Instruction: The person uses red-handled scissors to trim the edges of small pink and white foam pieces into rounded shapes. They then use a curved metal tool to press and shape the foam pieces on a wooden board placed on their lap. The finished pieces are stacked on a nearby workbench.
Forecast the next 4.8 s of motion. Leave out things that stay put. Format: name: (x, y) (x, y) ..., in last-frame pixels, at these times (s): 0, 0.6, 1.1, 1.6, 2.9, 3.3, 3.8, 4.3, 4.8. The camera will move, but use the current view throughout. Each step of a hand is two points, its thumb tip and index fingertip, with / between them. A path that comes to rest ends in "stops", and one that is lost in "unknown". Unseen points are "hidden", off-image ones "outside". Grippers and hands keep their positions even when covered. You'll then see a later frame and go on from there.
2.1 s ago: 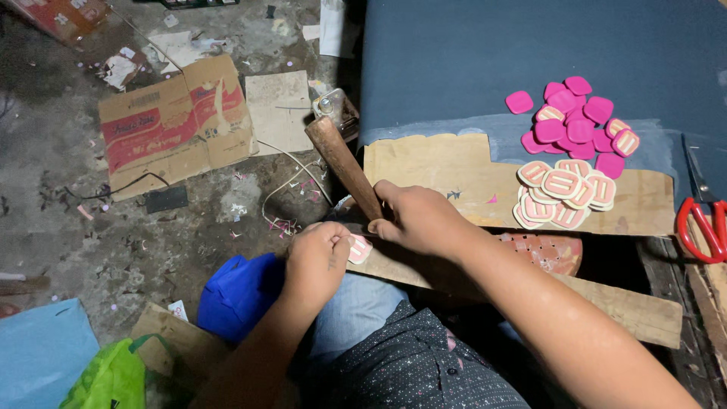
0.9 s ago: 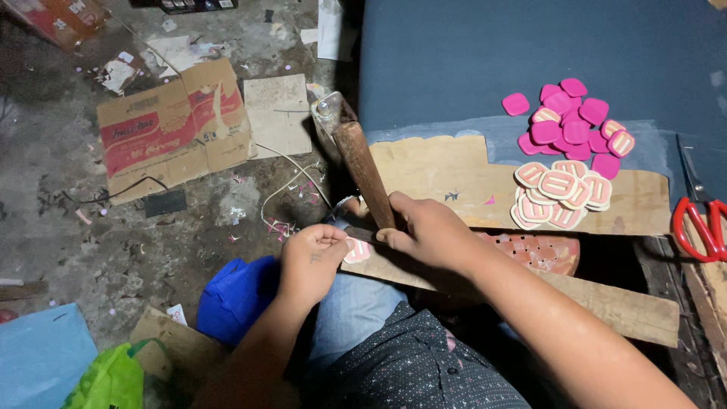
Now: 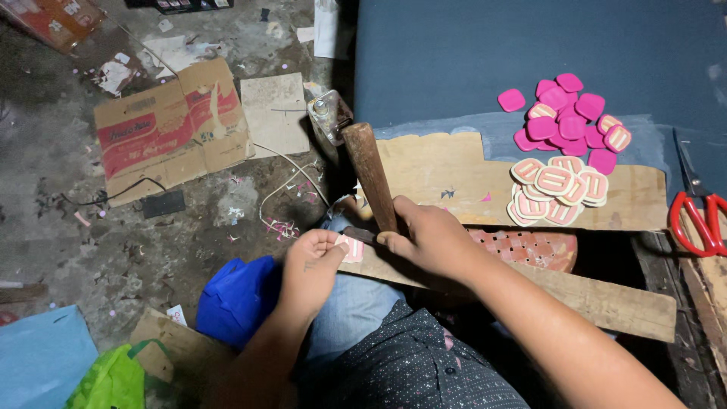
wooden-handled hammer with curved metal head: (376, 191) (369, 185) (365, 197) (357, 195) (370, 201) (364, 192) (369, 200) (362, 206) (349, 198)

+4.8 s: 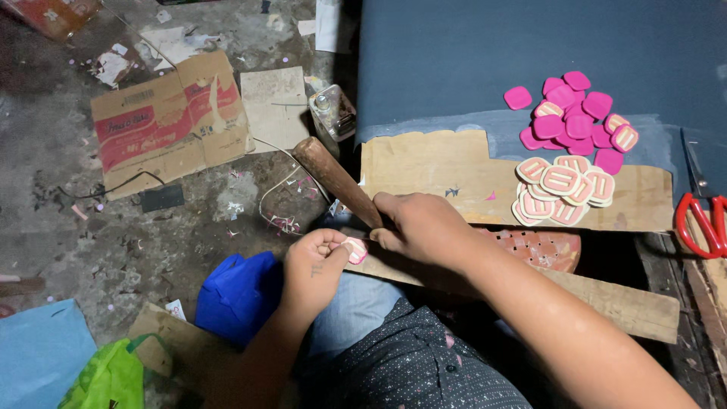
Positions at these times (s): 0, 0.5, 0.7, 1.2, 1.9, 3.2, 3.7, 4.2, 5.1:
wooden-handled hammer with curved metal head: (352, 195) (361, 195) (369, 198) (371, 193) (363, 188) (352, 212) (554, 277) (570, 328) (495, 295)
small pink and white foam piece: (354, 250) (356, 250) (355, 249) (354, 247) (354, 250) (359, 254) (382, 261) (417, 274) (445, 270)
left hand: (348, 248)/(352, 243) (348, 243)/(348, 242) (350, 246)/(343, 241) (350, 245)/(346, 239) (349, 243)/(350, 244) (347, 247)/(346, 244) (373, 257)/(382, 246) (422, 287)/(419, 270) (451, 289)/(448, 274)
right hand: (377, 238)/(386, 216) (379, 241)/(394, 220) (386, 245)/(397, 222) (386, 241)/(397, 220) (376, 238)/(384, 215) (388, 245)/(397, 224) (500, 261)/(496, 240) (567, 339)/(582, 286) (481, 297)/(477, 292)

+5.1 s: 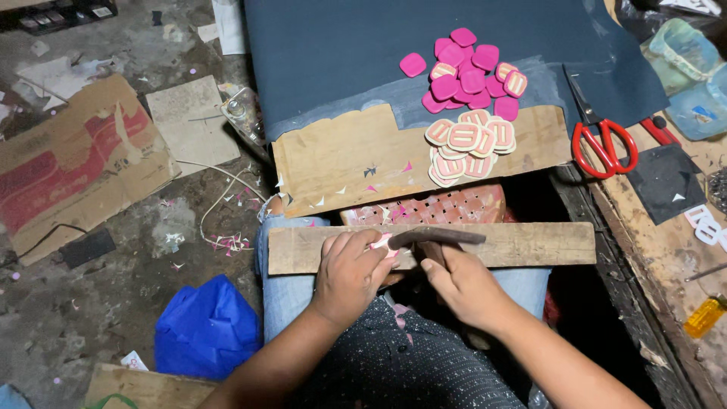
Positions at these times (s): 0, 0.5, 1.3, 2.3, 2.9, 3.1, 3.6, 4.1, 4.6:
wooden-handled hammer with curved metal head: (438, 257) (435, 250) (449, 237) (437, 234) (414, 237) (409, 239) (433, 231) (415, 233) (426, 228)
right hand: (425, 263)/(422, 259) (423, 255)/(419, 246) (436, 244)/(432, 241) (433, 245)/(434, 245) (409, 254)/(415, 246) (399, 254)/(408, 246) (434, 249)/(433, 232) (422, 258)/(417, 235) (425, 247)/(432, 236)

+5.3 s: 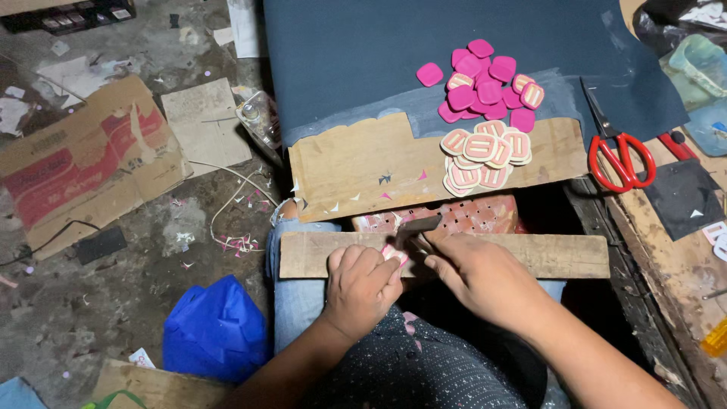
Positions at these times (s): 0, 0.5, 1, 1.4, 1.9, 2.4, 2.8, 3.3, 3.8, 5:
wooden-handled hammer with curved metal head: (424, 243) (443, 239) (431, 236) (418, 251) (445, 243) (429, 255) (466, 245) (483, 265) (476, 274) (474, 283)
small pink and white foam piece: (394, 256) (396, 253) (395, 255) (393, 263) (395, 255) (392, 257) (397, 261) (386, 255) (388, 243) (385, 269)
left hand: (397, 271)/(400, 263) (397, 271)/(397, 259) (392, 278)/(397, 264) (393, 276)/(397, 263) (396, 274)/(396, 263) (395, 277)/(399, 264) (399, 287)/(398, 268) (391, 257)/(398, 254) (392, 245)/(397, 240) (388, 270)/(384, 239)
right hand: (429, 268)/(429, 245) (442, 257)/(450, 248) (430, 256)/(441, 250) (423, 271)/(420, 250) (446, 265)/(448, 247) (432, 278)/(435, 264) (461, 260)/(454, 238) (484, 256)/(466, 235) (475, 262)/(457, 239) (469, 274)/(454, 257)

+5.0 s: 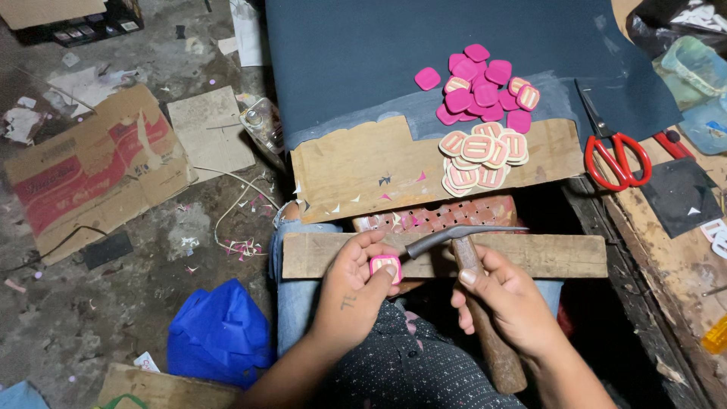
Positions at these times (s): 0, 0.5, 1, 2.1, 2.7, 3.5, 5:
wooden-handled hammer with curved metal head: (474, 282) (474, 274) (461, 266) (429, 259) (437, 263) (474, 275) (474, 275)
small pink and white foam piece: (385, 268) (384, 263) (389, 256) (384, 255) (388, 255) (419, 260) (407, 243)
left hand: (388, 269)/(384, 239) (390, 266)/(388, 251) (390, 259)/(389, 237) (385, 270)/(368, 238) (385, 271)/(380, 243) (407, 268)/(410, 250) (412, 251)/(417, 241)
right hand: (468, 272)/(454, 256) (474, 281)/(456, 256) (448, 281)/(450, 256) (421, 278)/(417, 253) (442, 285)/(439, 248) (423, 261)/(415, 247) (424, 240)/(422, 241)

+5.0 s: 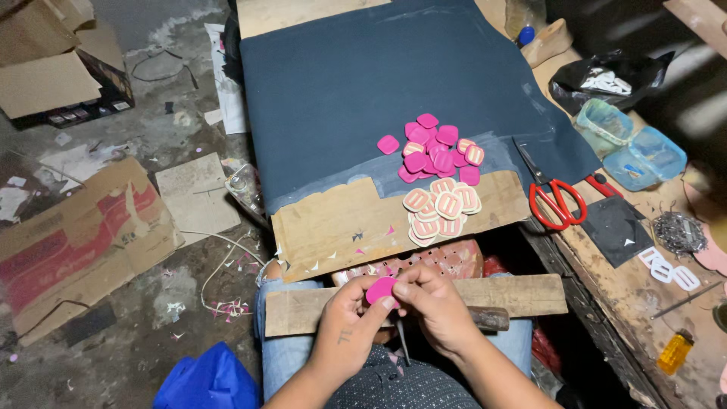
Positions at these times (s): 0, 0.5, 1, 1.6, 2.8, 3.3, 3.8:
small pink and white foam piece: (382, 291) (386, 313) (389, 312) (389, 313) (389, 311) (394, 310) (392, 302)
left hand: (386, 299)/(391, 288) (386, 314)/(392, 313) (399, 321)/(394, 308) (396, 320)/(393, 312) (389, 313)/(390, 308) stops
right hand: (398, 287)/(397, 287) (403, 296)/(401, 299) (402, 300)/(402, 299) (404, 303)/(403, 305) (409, 304)/(405, 303) (414, 299)/(410, 300) (415, 297)/(410, 300)

